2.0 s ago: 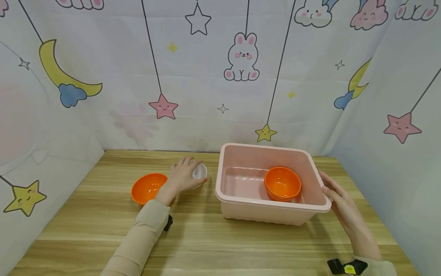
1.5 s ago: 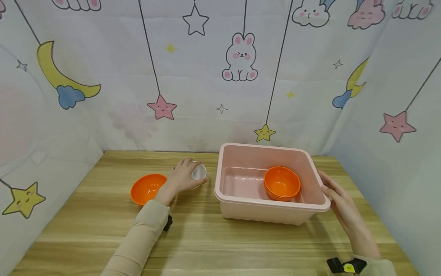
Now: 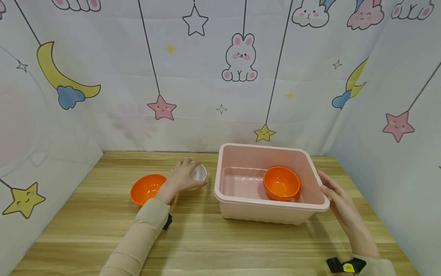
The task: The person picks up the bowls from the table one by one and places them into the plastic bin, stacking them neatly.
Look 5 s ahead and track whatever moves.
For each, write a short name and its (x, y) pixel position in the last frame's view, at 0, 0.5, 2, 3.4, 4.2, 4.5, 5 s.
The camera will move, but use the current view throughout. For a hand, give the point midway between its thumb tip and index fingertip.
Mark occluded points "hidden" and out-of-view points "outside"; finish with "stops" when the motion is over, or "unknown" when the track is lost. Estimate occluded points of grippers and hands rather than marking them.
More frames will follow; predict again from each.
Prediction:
white bowl: (190, 175) (189, 174) (191, 165) (197, 156) (205, 149) (211, 148) (218, 147)
left hand: (201, 171) (200, 169) (202, 161) (208, 152) (216, 147) (222, 146) (229, 146)

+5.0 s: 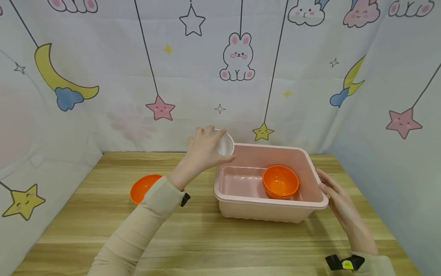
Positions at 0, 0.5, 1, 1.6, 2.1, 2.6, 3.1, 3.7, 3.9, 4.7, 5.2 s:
white bowl: (216, 146) (222, 146) (231, 147) (242, 145) (253, 146) (265, 149) (276, 151) (281, 155) (282, 157) (283, 165) (282, 169)
left hand: (227, 145) (233, 145) (242, 146) (253, 144) (264, 146) (277, 149) (287, 149) (293, 154) (293, 156) (295, 166) (294, 170)

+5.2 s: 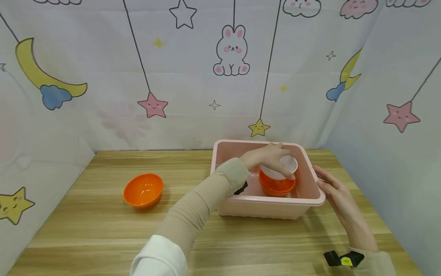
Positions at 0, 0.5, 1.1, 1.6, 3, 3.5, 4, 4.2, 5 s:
white bowl: (278, 166) (279, 170) (279, 175) stops
left hand: (290, 167) (290, 172) (290, 176) (288, 179) (288, 178) (286, 171) (286, 165) (287, 166) (279, 167)

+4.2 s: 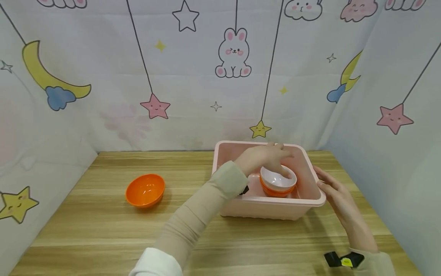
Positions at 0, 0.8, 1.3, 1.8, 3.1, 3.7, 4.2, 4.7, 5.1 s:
left hand: (288, 166) (281, 167) (275, 169) (266, 173) (241, 173) (226, 173) (217, 173) (203, 173) (193, 175)

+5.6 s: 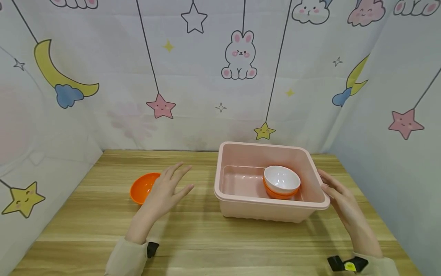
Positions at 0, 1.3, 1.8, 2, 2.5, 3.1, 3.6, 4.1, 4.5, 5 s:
orange bowl: (149, 189) (149, 189) (149, 189) (149, 189) (149, 189) (149, 188) (150, 188) (151, 188) (153, 188) (161, 185)
left hand: (190, 176) (167, 175) (164, 179) (164, 180) (161, 182) (158, 182) (158, 183) (160, 182) (162, 182) (170, 180)

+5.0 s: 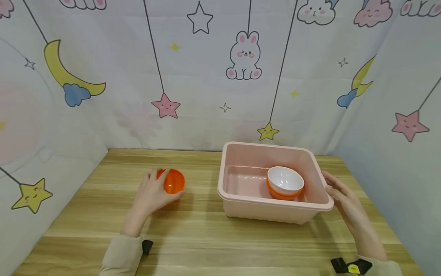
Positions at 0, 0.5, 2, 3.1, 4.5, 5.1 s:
orange bowl: (166, 184) (172, 179) (188, 163) (207, 154) (237, 143) (250, 143)
left hand: (174, 179) (181, 175) (196, 162) (215, 153) (243, 145) (257, 145)

